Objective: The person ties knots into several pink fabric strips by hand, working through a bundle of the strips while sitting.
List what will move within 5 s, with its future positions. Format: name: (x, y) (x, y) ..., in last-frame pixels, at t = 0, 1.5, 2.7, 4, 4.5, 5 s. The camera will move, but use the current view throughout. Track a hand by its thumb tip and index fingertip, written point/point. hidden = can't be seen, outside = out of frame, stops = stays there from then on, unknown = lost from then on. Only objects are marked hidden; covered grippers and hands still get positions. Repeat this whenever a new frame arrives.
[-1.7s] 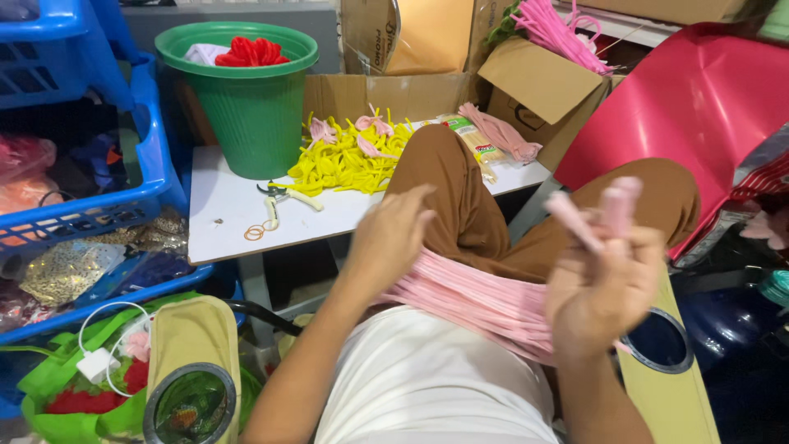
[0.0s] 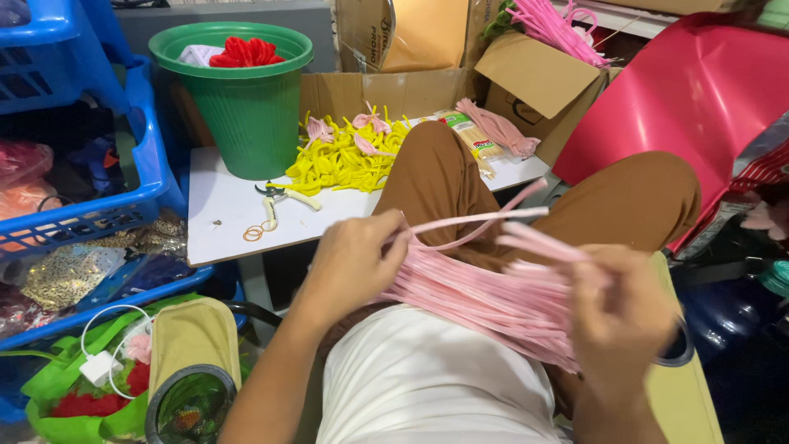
folded pink pipe-cleaner piece: (546, 253) (527, 251) (476, 267) (419, 291) (432, 275) (458, 294)
long pink pipe cleaner: (466, 221) (383, 269) (425, 247) (420, 246) (464, 243) (513, 249)
left hand: (406, 240)/(400, 247) (432, 251)/(441, 249) (459, 252)/(474, 242) (442, 244)/(454, 271) (435, 241)/(449, 232) (378, 192)/(409, 199)
right hand: (595, 262)/(592, 261) (557, 246)/(557, 263) (492, 258)/(498, 242) (554, 292)/(516, 280) (565, 265)/(540, 255) (546, 218)/(533, 201)

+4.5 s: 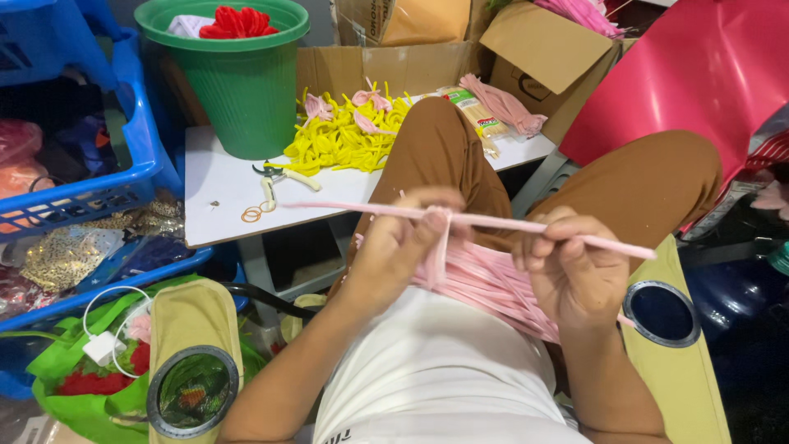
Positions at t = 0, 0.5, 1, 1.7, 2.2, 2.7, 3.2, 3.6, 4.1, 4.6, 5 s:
folded pink pipe-cleaner piece: (435, 253) (462, 273) (459, 286) (458, 261) (447, 282) (454, 274) (461, 267) (466, 261) (445, 217) (457, 232) hidden
long pink pipe cleaner: (469, 220) (521, 226) (491, 206) (460, 174) (427, 178) (410, 216) (367, 242) (573, 137) (530, 153) (583, 203) (509, 259)
left hand: (438, 217)/(453, 208) (378, 165)/(411, 173) (494, 156)/(533, 140) (437, 97)/(472, 125) (401, 40)/(417, 79) (363, 81)/(387, 120) (273, 144)/(310, 166) (463, 229)/(466, 200) (454, 201)/(449, 236) (452, 232)/(452, 247) (460, 226)/(459, 237)
right hand: (575, 242)/(549, 232) (556, 192)/(542, 175) (492, 189)/(494, 188) (470, 209)/(448, 192) (439, 233)/(438, 261) (421, 270)/(417, 297) (398, 280)/(406, 303) (491, 228)/(455, 224) (482, 229)/(507, 212) (489, 220)/(480, 219) (494, 243)/(500, 251)

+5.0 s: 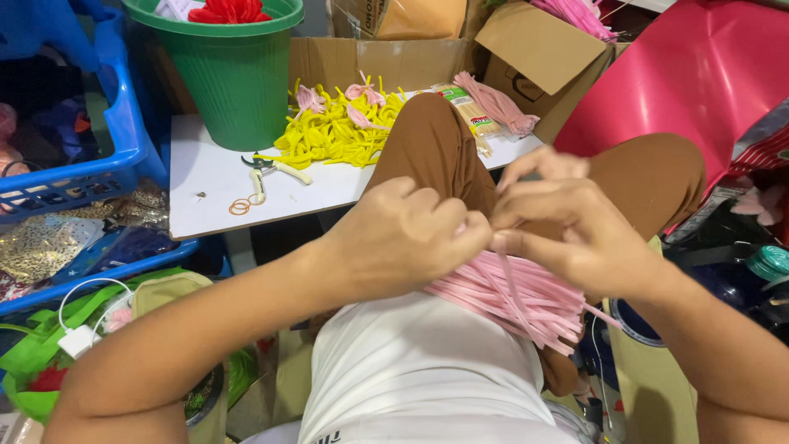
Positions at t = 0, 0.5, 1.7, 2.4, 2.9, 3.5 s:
folded pink pipe-cleaner piece: hidden hidden hidden hidden (423, 204) (434, 217)
long pink pipe cleaner: (505, 257) (573, 300) (491, 184) (563, 126) (414, 121) (378, 150)
left hand: (458, 223)/(456, 234) (469, 218)/(454, 238) (449, 168)/(452, 169) (458, 217)/(448, 240) (429, 168)/(461, 159) (437, 205)/(459, 197)
right hand: (491, 241)/(496, 248) (486, 214)/(488, 212) (469, 177)/(471, 197) (469, 206)/(469, 222) (454, 220)/(447, 237) (432, 245)/(410, 251)

